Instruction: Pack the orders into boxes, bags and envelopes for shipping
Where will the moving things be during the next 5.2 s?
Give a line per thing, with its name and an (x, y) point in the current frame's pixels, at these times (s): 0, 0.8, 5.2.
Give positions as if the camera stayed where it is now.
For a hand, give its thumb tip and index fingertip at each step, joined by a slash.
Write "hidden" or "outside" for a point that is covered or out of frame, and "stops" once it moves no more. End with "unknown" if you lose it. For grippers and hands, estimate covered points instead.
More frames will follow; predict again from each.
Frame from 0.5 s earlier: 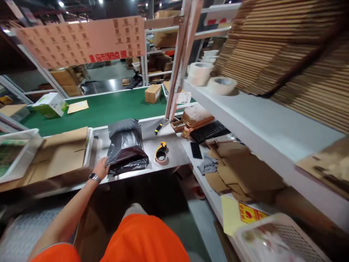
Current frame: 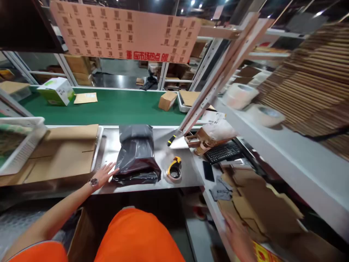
black plastic-wrapped parcel: (136, 154) (137, 153) (145, 153)
left hand: (104, 174)/(117, 170) (115, 177)/(126, 171) (137, 164)/(136, 145)
right hand: (213, 209)/(204, 198) (163, 170)/(156, 169) (150, 152)/(147, 150)

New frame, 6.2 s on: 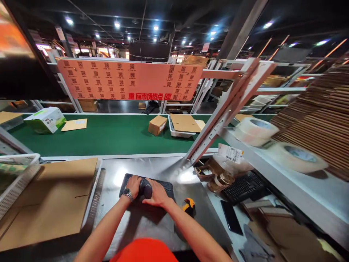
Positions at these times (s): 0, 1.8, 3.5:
yellow tape dispenser with tape roll: (187, 211) (187, 211) (140, 179)
left hand: (139, 182)/(142, 183) (153, 191)/(146, 182) (119, 183)/(119, 188)
right hand: (146, 196)/(145, 182) (152, 187)/(152, 181) (135, 183)/(133, 177)

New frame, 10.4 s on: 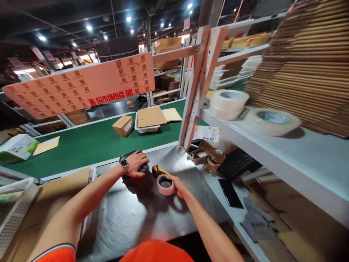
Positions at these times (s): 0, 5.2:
black plastic-wrapped parcel: (136, 169) (157, 166)
yellow tape dispenser with tape roll: (164, 181) (196, 204)
left hand: (145, 176)/(150, 164) (182, 178)/(184, 173)
right hand: (165, 178)/(162, 179) (199, 211)/(199, 216)

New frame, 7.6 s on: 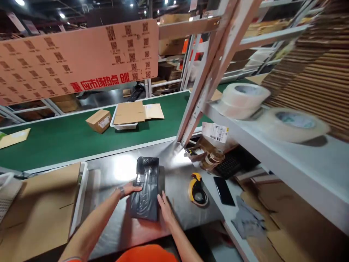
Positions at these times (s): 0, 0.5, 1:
white shipping label: (215, 132) (215, 132) (183, 146)
left hand: (144, 187)/(145, 184) (145, 206)/(144, 203) (133, 198)/(131, 188)
right hand: (158, 194)/(160, 189) (192, 163)/(195, 158) (185, 149)/(189, 153)

